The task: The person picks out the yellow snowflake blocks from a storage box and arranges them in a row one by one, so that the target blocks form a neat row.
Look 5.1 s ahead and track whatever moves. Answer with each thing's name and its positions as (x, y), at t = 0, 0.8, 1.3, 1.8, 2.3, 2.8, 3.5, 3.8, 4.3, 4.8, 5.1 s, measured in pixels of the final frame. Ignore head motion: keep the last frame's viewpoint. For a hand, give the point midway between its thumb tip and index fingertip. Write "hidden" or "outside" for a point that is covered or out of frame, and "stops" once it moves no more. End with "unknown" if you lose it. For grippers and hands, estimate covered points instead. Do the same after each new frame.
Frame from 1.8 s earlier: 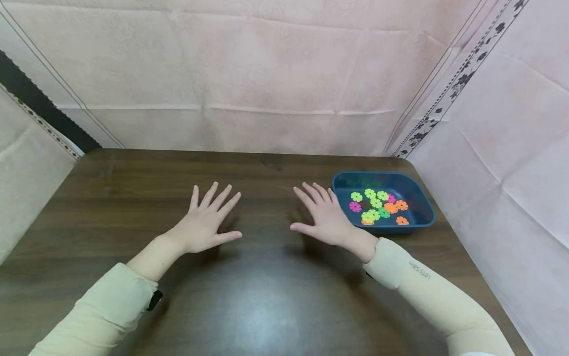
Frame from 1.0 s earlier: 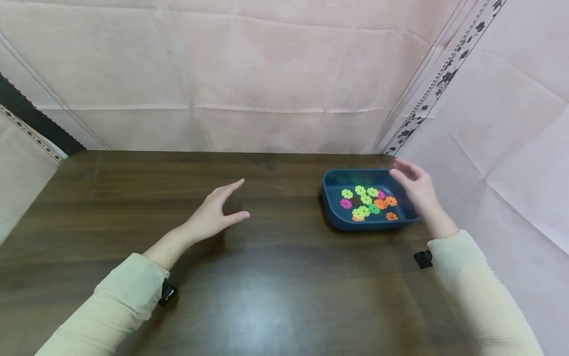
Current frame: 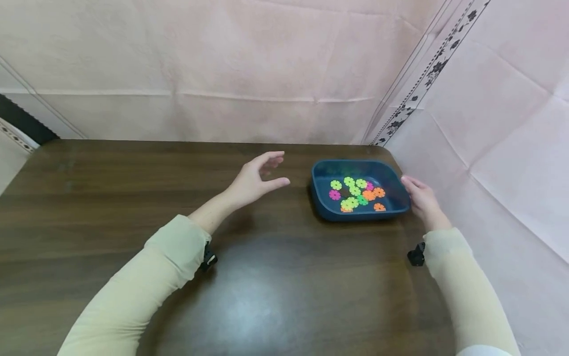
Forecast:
yellow snowflake block: (347, 205) (347, 205) (347, 205) (329, 198) (327, 201) (326, 177) (275, 162) (261, 180) (256, 197) (256, 202) (256, 202)
left hand: (285, 166) (340, 182) (337, 192) (325, 211) (329, 203) (326, 176) (272, 159) (259, 177) (253, 193) (253, 193) (271, 170)
right hand: (400, 176) (381, 184) stops

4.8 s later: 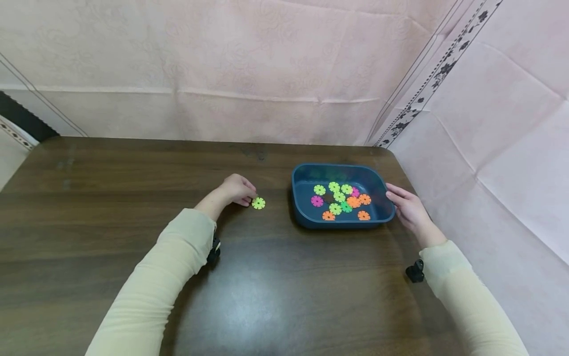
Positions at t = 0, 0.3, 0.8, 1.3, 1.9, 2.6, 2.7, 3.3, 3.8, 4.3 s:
yellow snowflake block: (335, 209) (335, 209) (335, 209) (335, 209) (335, 209) (338, 210) (338, 210) (342, 200) (329, 174) (284, 166)
left hand: (255, 195) (274, 172) (328, 171) (342, 188) (340, 203) (338, 215) (339, 214) (343, 195) (328, 169) (280, 162)

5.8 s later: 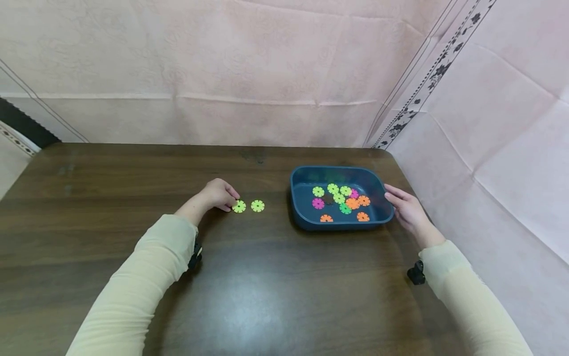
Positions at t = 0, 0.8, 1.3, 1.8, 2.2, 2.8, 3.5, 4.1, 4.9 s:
yellow snowflake block: (318, 192) (318, 192) (318, 192) (321, 196) (322, 197) (323, 199) (327, 183) (287, 170) (233, 188)
left hand: (235, 203) (306, 164) (328, 178) (321, 193) (318, 196) (320, 194) (327, 178) (285, 166) (230, 183)

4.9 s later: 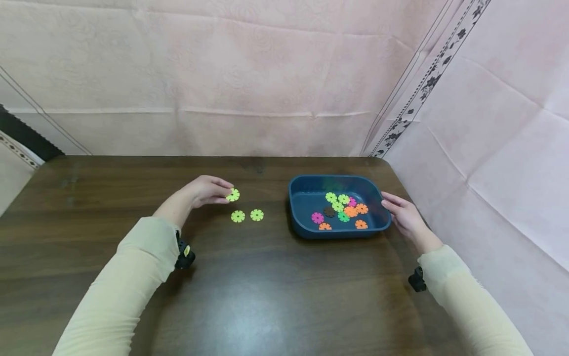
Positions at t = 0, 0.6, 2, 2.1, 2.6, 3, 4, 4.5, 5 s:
yellow snowflake block: (233, 195) (218, 213) stops
yellow snowflake block: (338, 206) (338, 206) (338, 206) (338, 206) (338, 206) (338, 206) (337, 211) (332, 206) (330, 193)
left hand: (231, 191) (217, 209) (302, 171) (315, 171) (331, 187) (333, 194) (334, 213) (331, 203) (329, 190)

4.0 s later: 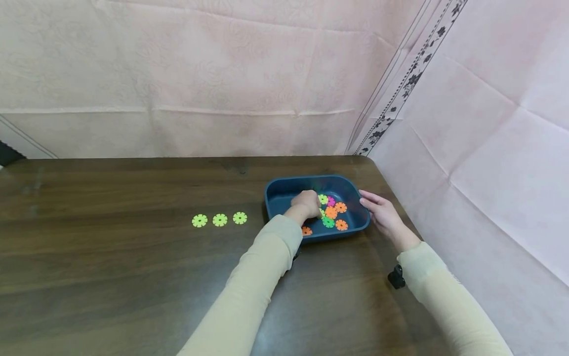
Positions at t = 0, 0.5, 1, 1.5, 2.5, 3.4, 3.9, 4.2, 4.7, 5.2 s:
yellow snowflake block: (321, 212) (316, 207) (314, 194) (292, 180) (210, 193) (178, 218) stops
left hand: (319, 213) (316, 203) (313, 190) (290, 175) (206, 188) (175, 214) (176, 217) (178, 208) (253, 173) (313, 178)

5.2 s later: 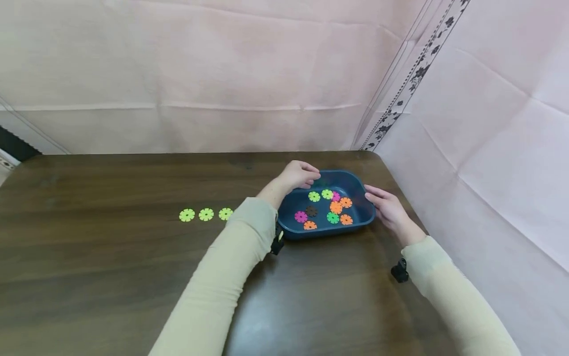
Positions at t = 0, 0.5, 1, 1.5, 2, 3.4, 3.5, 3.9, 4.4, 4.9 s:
yellow snowflake block: (314, 197) (314, 197) (316, 205) (321, 206) (320, 201) (252, 163) (241, 164) (206, 179) (174, 199) (166, 213)
left hand: (317, 174) (320, 188) (319, 199) (318, 206) (320, 196) (248, 159) (236, 160) (202, 174) (171, 195) (163, 210)

